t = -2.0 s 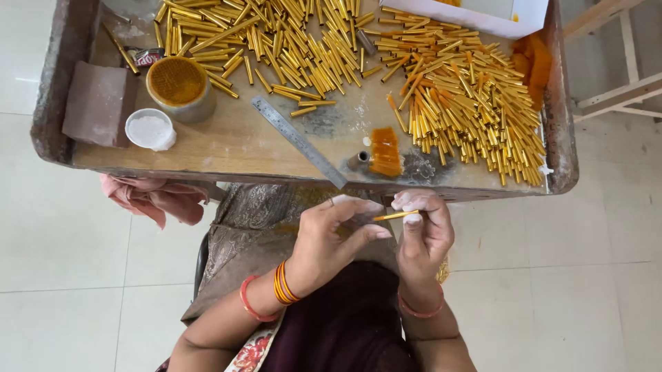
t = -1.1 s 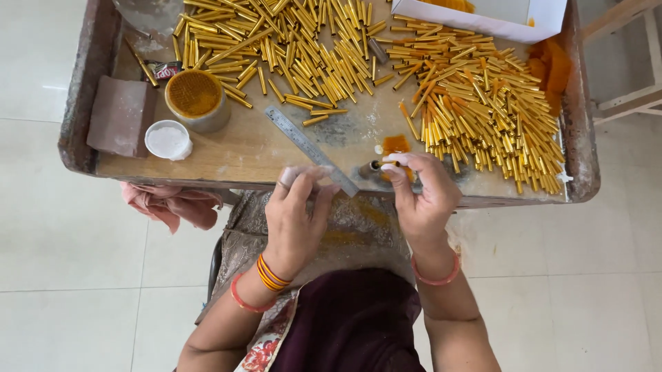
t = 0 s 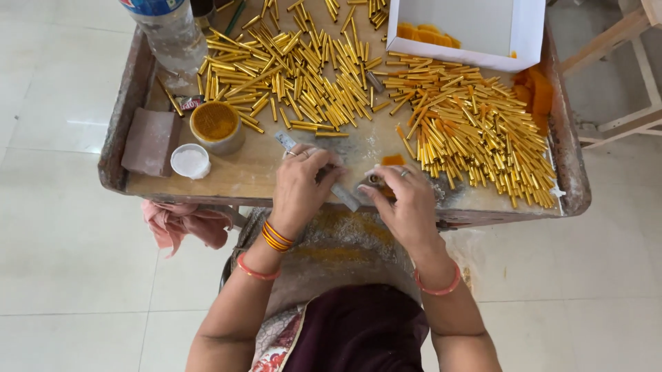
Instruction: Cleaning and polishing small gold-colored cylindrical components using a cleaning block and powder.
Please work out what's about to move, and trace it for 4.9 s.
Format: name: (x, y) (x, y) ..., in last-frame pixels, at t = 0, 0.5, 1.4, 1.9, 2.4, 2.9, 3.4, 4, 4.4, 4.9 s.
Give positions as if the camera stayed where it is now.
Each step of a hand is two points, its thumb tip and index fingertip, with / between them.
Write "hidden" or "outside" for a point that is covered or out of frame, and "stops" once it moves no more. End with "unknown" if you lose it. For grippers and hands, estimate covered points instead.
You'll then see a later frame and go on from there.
gold tube with orange bristles: hidden hidden (372, 244) (399, 239) (363, 235) (363, 240) (361, 227) (360, 211) stops
left hand: (342, 170)/(333, 163) (339, 179)/(334, 177) (386, 230)/(394, 220) (385, 249)/(379, 234) (364, 242)/(369, 235) (350, 234)/(350, 233) (315, 217)/(320, 205) (337, 216)/(324, 191) (337, 214)/(322, 189) (338, 217)/(347, 196)
right hand: (362, 188)/(373, 173) (362, 187)/(376, 173) (384, 237)/(385, 235) (409, 238)/(408, 234) (375, 250)/(384, 244) (368, 250)/(366, 234) (369, 236)/(366, 226) (369, 223)/(367, 209) (363, 221)/(361, 207) (363, 221)/(360, 207)

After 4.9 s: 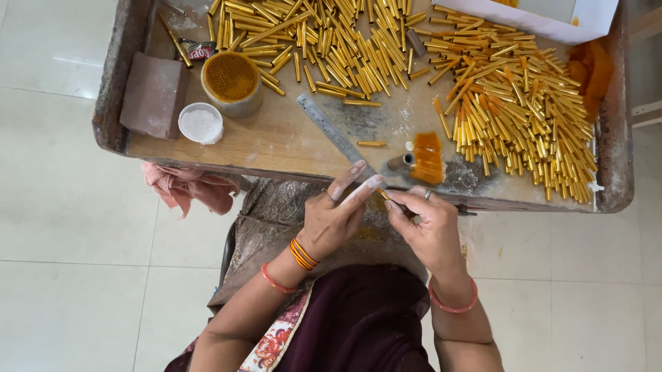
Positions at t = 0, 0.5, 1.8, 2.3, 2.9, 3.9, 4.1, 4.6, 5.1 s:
gold metal tube: (371, 144) (371, 144) (396, 159) (434, 216) (433, 221) (405, 206) (406, 209) (409, 216) (407, 217)
tuft of orange bristles: hidden hidden hidden hidden hidden (410, 226) (421, 236) (436, 222) (425, 223)
left hand: (358, 199)/(374, 178) (362, 200)/(363, 179) (390, 165)/(395, 154) (426, 220)/(435, 183) (425, 227)/(432, 182) (399, 208)/(403, 210) (406, 212)/(414, 220) (393, 218)/(400, 210) (396, 218)/(401, 209)
right hand: (388, 206)/(387, 191) (394, 210)/(395, 197) (474, 157)/(480, 151) (445, 155)/(449, 150) (444, 160)/(451, 152) (419, 249)/(426, 212) (413, 235)/(424, 221) (436, 222)/(436, 218) (415, 220)/(423, 212)

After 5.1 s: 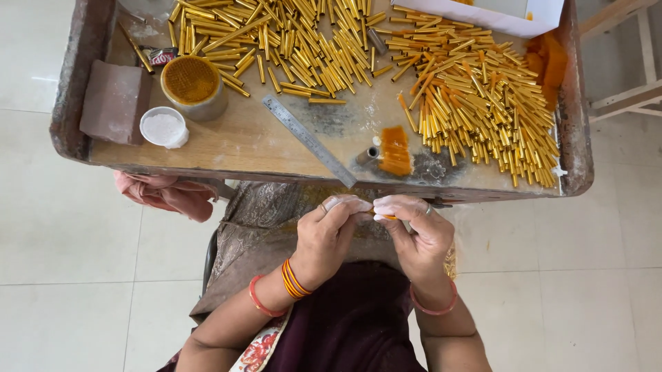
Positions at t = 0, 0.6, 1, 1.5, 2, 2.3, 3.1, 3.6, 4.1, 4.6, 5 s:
gold metal tube: (369, 212) (366, 204) (444, 186) (444, 176) (382, 236) (405, 219) (373, 214) (381, 220) (383, 228) (373, 233) (368, 215)
tuft of orange bristles: (387, 216) hidden hidden hidden (363, 236) (385, 222) (373, 205) (382, 213) (385, 220) (378, 217) (347, 213)
left hand: (360, 214)/(364, 205) (360, 208)/(357, 198) (382, 221)/(380, 188) (397, 216)/(394, 171) (385, 222)/(389, 222) (386, 235)/(381, 209) (373, 218)/(382, 213) (380, 230)/(384, 224) (382, 236)/(389, 218) (377, 230)/(386, 224) (358, 218)/(360, 209)
right hand: (378, 214)/(384, 206) (376, 211)/(379, 192) (433, 185)/(442, 181) (441, 175)/(448, 171) (379, 238)/(384, 233) (417, 219)/(415, 211) (389, 225)/(398, 221) (388, 218)/(392, 214) (396, 214)/(396, 213) (416, 193)/(417, 200) (402, 190)/(402, 188)

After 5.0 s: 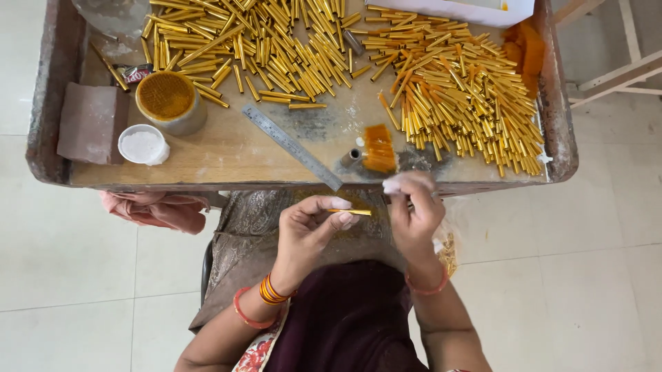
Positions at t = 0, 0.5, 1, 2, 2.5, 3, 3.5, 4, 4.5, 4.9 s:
gold metal tube: (356, 212) (423, 185) (412, 189) hidden hidden hidden hidden hidden hidden (374, 221)
gold metal tube: (307, 105) (307, 105) (307, 105) (307, 105) (323, 97) (316, 97) (308, 97) (321, 124) (313, 130) (313, 130)
tuft of orange bristles: (335, 211) (408, 184) (399, 193) hidden hidden hidden hidden hidden hidden (354, 223)
left hand: (347, 216)/(348, 207) (368, 223)/(366, 198) (369, 219)/(366, 196) (313, 158)/(307, 142) (312, 101)/(307, 93) (302, 93)/(309, 81) (303, 99)/(297, 57) (324, 144)/(321, 135) (348, 223)/(371, 234) (360, 193)/(381, 200)
right hand: (388, 185)/(389, 183) (421, 187)/(430, 180) (420, 180)/(423, 177) (349, 157)/(361, 133) (344, 160)/(360, 142) (340, 163)/(359, 149) (344, 169)/(360, 155) (345, 167)/(361, 152) (353, 174)/(368, 149) (376, 213)/(378, 208)

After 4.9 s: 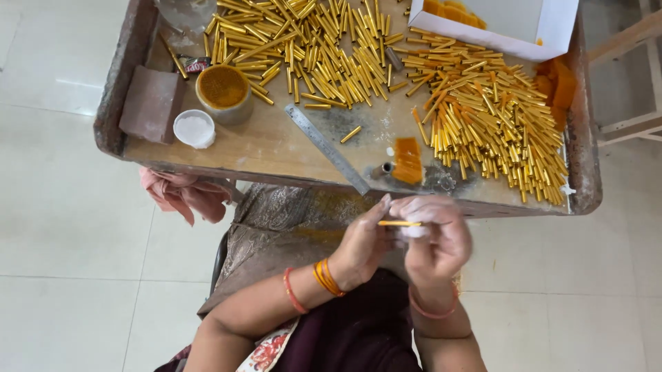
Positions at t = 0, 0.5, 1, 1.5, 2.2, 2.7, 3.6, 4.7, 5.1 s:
gold metal tube: (403, 223) (423, 226) (396, 228) (375, 227) (368, 214) (374, 197) (370, 193) hidden hidden
tuft of orange bristles: (384, 223) (401, 227) (376, 223) (368, 216) (359, 208) (365, 189) (362, 183) hidden hidden
left hand: (384, 198)/(404, 208) (404, 246)/(396, 217) (387, 238)/(390, 215) (364, 222)/(364, 213) (327, 197)/(326, 181) (349, 199)/(337, 171) (351, 192)/(339, 167) (409, 191)/(411, 150) (396, 180)/(389, 129)
right hand: (407, 216)/(408, 211) (437, 229)/(438, 220) (418, 232)/(423, 229) (377, 237)/(380, 221) (371, 222)/(369, 212) (377, 206)/(378, 192) (372, 202)/(373, 190) (404, 182)/(413, 152) (475, 179)/(464, 141)

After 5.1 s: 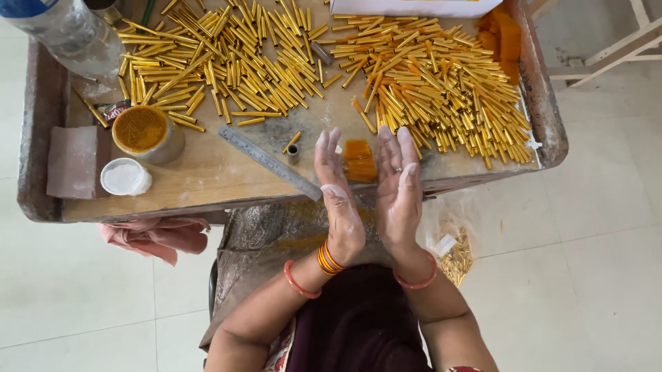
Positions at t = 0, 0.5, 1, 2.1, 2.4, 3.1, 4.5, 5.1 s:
gold metal tube: (292, 142) (292, 142) (292, 142) (292, 142) (292, 142) (292, 142) (343, 219) (339, 218)
tuft of orange bristles: hidden hidden hidden (375, 191) (358, 229) (372, 226) (369, 216) (349, 218)
left hand: (328, 188)/(322, 134) (349, 191)/(345, 142) (352, 172)/(353, 145) (354, 209)/(355, 177) (349, 219)/(351, 218) (277, 184)/(276, 173) (334, 223)/(333, 215) (328, 221)/(326, 213)
right hand: (417, 166)/(404, 129) (375, 172)/(370, 159) (368, 166)/(368, 155) (384, 204)/(385, 198) (363, 231)/(359, 227) (371, 223)/(373, 221) (365, 215)/(366, 211) (356, 221)/(358, 209)

